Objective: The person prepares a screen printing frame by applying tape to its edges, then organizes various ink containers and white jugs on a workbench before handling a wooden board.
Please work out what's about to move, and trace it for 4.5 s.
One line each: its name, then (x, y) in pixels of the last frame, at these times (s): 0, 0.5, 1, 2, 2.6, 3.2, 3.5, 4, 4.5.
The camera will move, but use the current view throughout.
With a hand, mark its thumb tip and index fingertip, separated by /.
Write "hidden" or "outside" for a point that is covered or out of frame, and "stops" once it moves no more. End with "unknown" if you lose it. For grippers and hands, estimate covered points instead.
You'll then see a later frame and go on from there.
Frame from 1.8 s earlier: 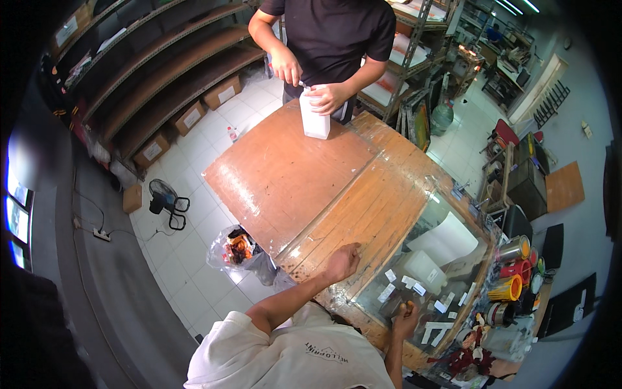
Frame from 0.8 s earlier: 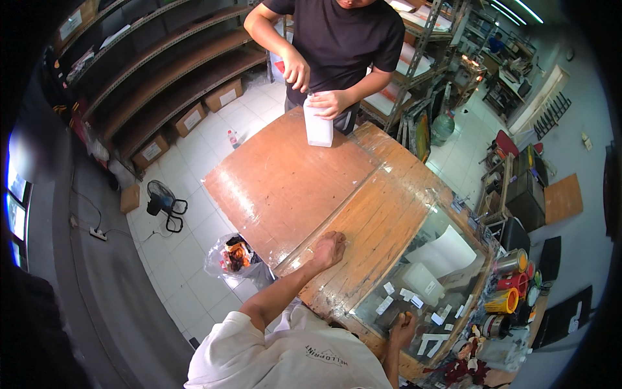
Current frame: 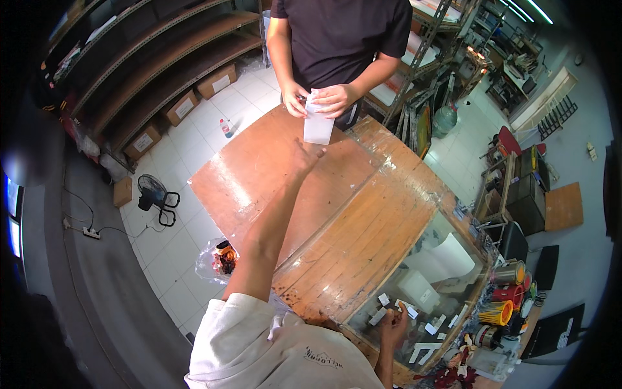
brownish tape roll: (391, 318) (389, 320) (386, 324) (386, 322) (381, 320) (434, 348) (455, 357) (464, 360) (471, 360)
left hand: (324, 151)/(296, 139) (338, 223)/(325, 202) (339, 241)/(330, 221) (337, 245)/(330, 228) (330, 242)/(326, 226) (327, 251)/(320, 236) (332, 268)/(325, 252) (335, 270)/(328, 254) (329, 269)/(321, 253)
right hand: (390, 311)/(399, 304) (386, 312)/(400, 302) (385, 321)/(395, 311) (387, 316)/(390, 312) (378, 311)/(384, 307) (434, 353)/(438, 352) (440, 361)/(447, 358) (448, 365)/(456, 360) (472, 347)/(482, 344)

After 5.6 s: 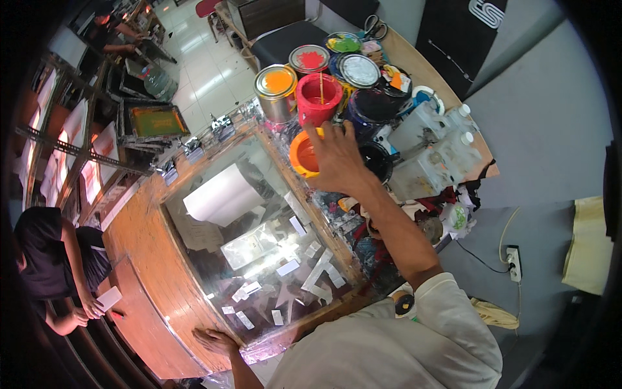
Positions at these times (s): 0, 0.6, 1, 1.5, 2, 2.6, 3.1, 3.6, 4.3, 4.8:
yellow can of orange ink: (308, 154) (356, 253) (426, 257) (388, 206) (365, 158) (366, 164) stops
can of black ink: (374, 162) (374, 162) (366, 163) (312, 137) (314, 136) stops
left hand: (206, 329)/(194, 329) (305, 218)/(280, 190) (378, 189)/(355, 151) (334, 159)/(298, 129) (335, 156)/(297, 126) (334, 165)/(290, 133) (200, 269)/(178, 274) (202, 304)/(190, 309) unknown
right hand: (309, 174)/(310, 126) (353, 279)/(368, 231) (418, 286)/(451, 240) (384, 231)/(411, 184) (357, 176)/(376, 140) (329, 125)/(337, 120) (334, 127)/(339, 126) (319, 130)/(321, 128) (324, 116)/(328, 115) (329, 110)/(330, 96)

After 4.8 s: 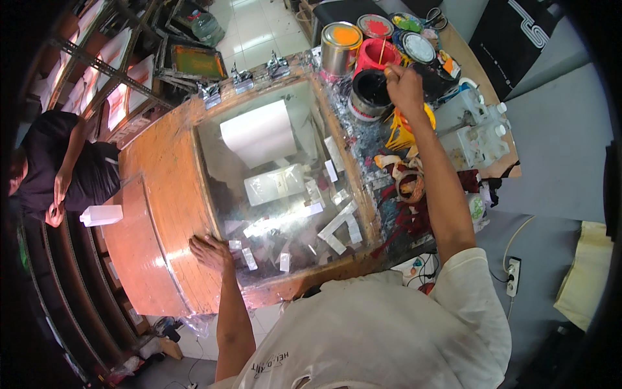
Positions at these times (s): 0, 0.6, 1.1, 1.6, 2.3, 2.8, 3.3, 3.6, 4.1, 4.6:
cream stained rag: (438, 187) (438, 187) (438, 187) (438, 187) (430, 191) (413, 166) (426, 183) stops
right hand: (387, 71)/(390, 61) (439, 155)/(390, 143) (438, 214)/(443, 207) (407, 211)/(409, 206) (441, 193)/(443, 184) (413, 166)/(410, 155) (435, 184)/(439, 174) (435, 194)/(438, 185) (439, 184)/(440, 185) (446, 185)/(448, 183)

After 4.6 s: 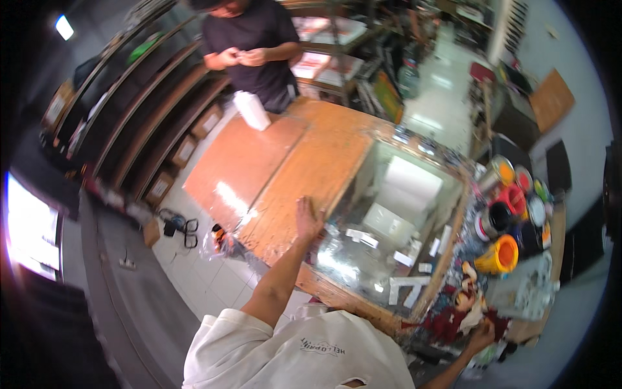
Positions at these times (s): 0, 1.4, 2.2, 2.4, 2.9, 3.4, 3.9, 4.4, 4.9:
left hand: (322, 209)/(308, 198) (248, 309)/(246, 301) (205, 308)/(208, 312) (182, 289)/(186, 293) (179, 256)/(179, 259) (175, 199)/(174, 204) (176, 153)/(175, 157) (194, 121)/(192, 124) (237, 83)/(238, 85)
right hand: (485, 320)/(487, 321) (301, 229)/(305, 234) (223, 178)/(226, 189) (222, 171)/(226, 178) (230, 184)/(236, 191) (244, 176)/(249, 177) (209, 142)/(215, 143) (213, 157)/(211, 160) (270, 89)/(275, 91)

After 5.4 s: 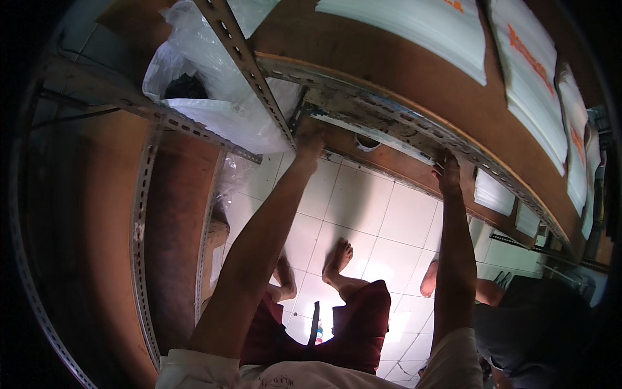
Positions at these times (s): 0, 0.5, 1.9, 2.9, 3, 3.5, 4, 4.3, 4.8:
ink-stained wooden board: (374, 119) (377, 125) (406, 222) outside outside outside outside outside hidden
screen printing frame: (374, 135) (374, 138) (309, 274) (220, 366) (227, 384) outside outside outside outside
silvery tape roll: (366, 142) (370, 144) (262, 284) (191, 313) (198, 332) outside outside outside outside
left hand: (325, 129)/(321, 129) (369, 142)/(354, 117) (271, 257)/(278, 233) (202, 299)/(212, 298) (208, 318)/(218, 317) outside outside outside outside
right hand: (447, 149)/(442, 148) (456, 134)/(448, 130) (391, 287)/(393, 278) outside/(283, 385) outside outside outside outside outside

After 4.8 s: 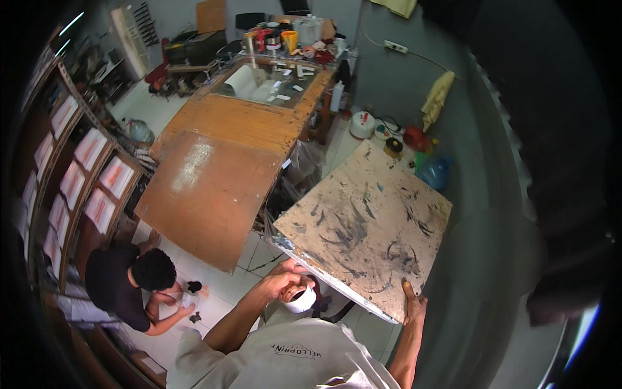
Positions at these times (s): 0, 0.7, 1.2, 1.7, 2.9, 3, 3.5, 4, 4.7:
ink-stained wooden board: (367, 226) (306, 112) (268, 108) (254, 116) (395, 35) (405, 56) (377, 133) (343, 139) (350, 131)
screen printing frame: (332, 280) (326, 163) (311, 132) (301, 118) (274, 105) (272, 106) (265, 109) (241, 117) (244, 121)
silvery tape roll: (298, 296) (320, 195) (331, 150) (322, 131) (319, 139) (316, 143) (299, 148) (291, 157) (299, 163)
left hand: (298, 283)/(310, 267) (301, 172)/(302, 176) (302, 144)/(301, 149) (296, 128)/(296, 134) (292, 132)/(291, 137) (289, 134)/(291, 138) (279, 135)/(288, 138) (268, 143)/(274, 146) (277, 150)/(283, 155)
right hand: (406, 282)/(419, 289) (361, 122)/(360, 123) (305, 94)/(302, 98) (290, 88)/(289, 87) (459, 28)/(455, 24) (465, 48)/(461, 45) (401, 136)/(400, 136) (362, 148)/(363, 146) (373, 142)/(370, 138)

